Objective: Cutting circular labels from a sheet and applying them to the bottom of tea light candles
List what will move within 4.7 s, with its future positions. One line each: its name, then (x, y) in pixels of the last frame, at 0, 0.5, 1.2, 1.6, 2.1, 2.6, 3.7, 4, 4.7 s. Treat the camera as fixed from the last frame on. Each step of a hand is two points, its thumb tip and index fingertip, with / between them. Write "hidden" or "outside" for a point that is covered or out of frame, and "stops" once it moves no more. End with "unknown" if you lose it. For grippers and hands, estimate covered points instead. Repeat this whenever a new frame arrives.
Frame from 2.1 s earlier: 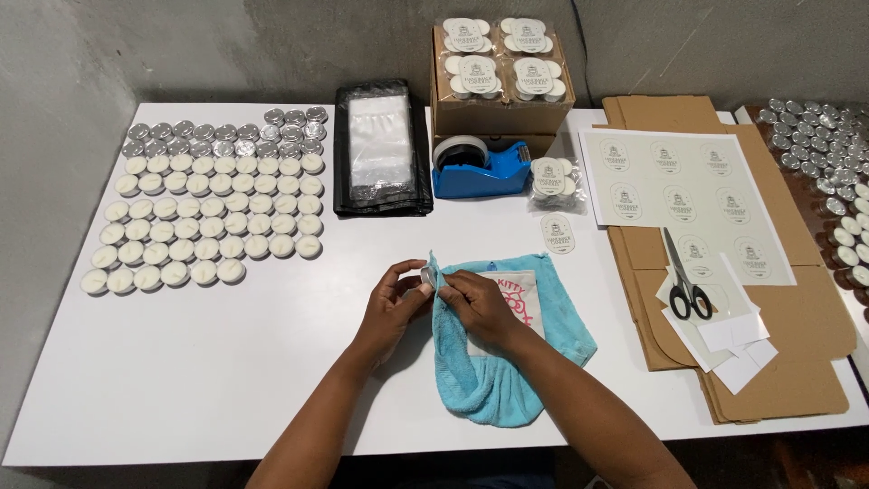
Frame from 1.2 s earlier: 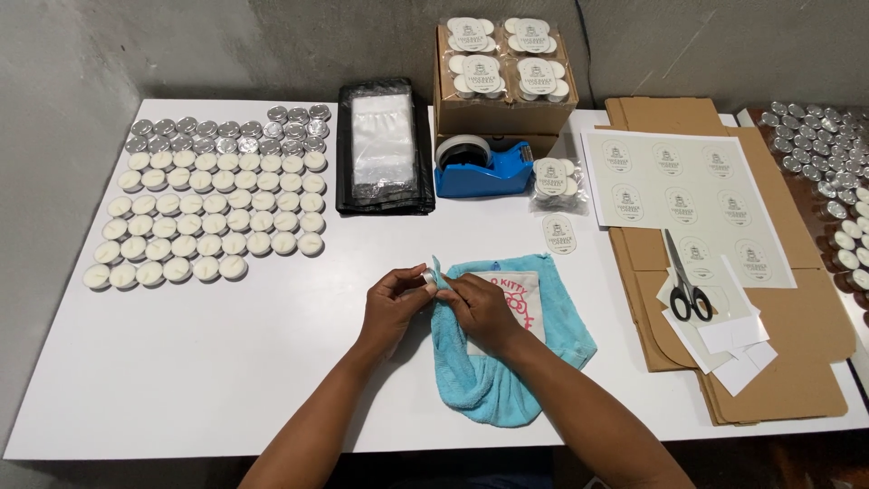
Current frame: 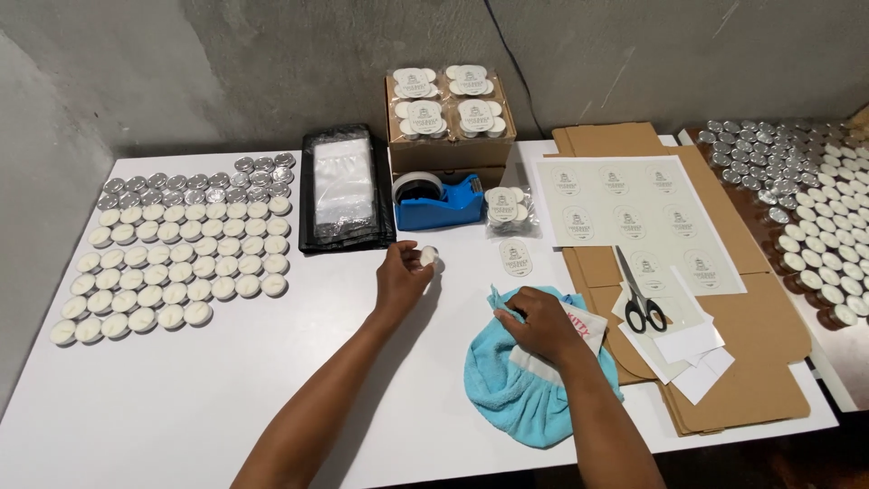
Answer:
blue Hello Kitty towel: (535, 367) (533, 370) (532, 366) (528, 353) (514, 342) (512, 336) (499, 350) (481, 358) (469, 363)
white tea light candle: (428, 257) (468, 240) stops
white tea light candle: (197, 314) (197, 314) (197, 314) (197, 314) (197, 314) (197, 314) (283, 318) (332, 316) (395, 307)
left hand: (430, 268)/(413, 248) (467, 250)/(457, 226) (400, 295)/(395, 277) (327, 313)/(318, 299) (271, 308)/(264, 306) (219, 314)/(187, 302) (297, 325)/(283, 308) (336, 329)/(332, 308) (398, 321)/(397, 298)
right hand: (499, 312)/(508, 317) (499, 313)/(508, 318) (499, 310)/(507, 314) (500, 310)/(517, 318) (502, 307)/(517, 319) (502, 307)/(513, 311) (443, 310)/(437, 306) (423, 309)/(416, 307) (413, 323)/(401, 300)

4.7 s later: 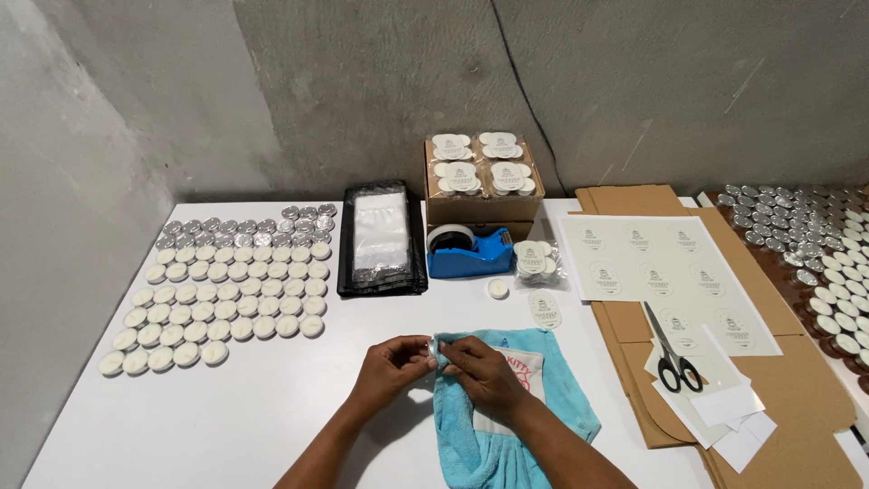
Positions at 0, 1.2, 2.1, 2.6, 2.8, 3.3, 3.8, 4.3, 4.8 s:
blue Hello Kitty towel: (505, 412) (495, 421) (495, 421) (499, 421) (500, 420) (523, 419) (542, 420) (553, 420) (554, 419)
white tea light candle: (432, 350) hidden hidden (434, 351) (436, 351) (423, 340) (432, 329) (467, 294) (476, 289)
left hand: (433, 366)/(432, 342) (434, 375)/(434, 377) (433, 368)/(434, 348) (438, 367)/(432, 342) (440, 368)/(432, 342) (428, 356)/(420, 331) (433, 343)/(426, 318) (467, 304)/(456, 280) (474, 299)/(467, 277)
right hand: (449, 367)/(438, 343) (437, 383)/(428, 348) (444, 372)/(435, 336) (449, 362)/(443, 351) (453, 364)/(445, 356) (490, 366)/(493, 366) (532, 371)/(527, 362) (550, 372)/(544, 362) (551, 371)/(545, 364)

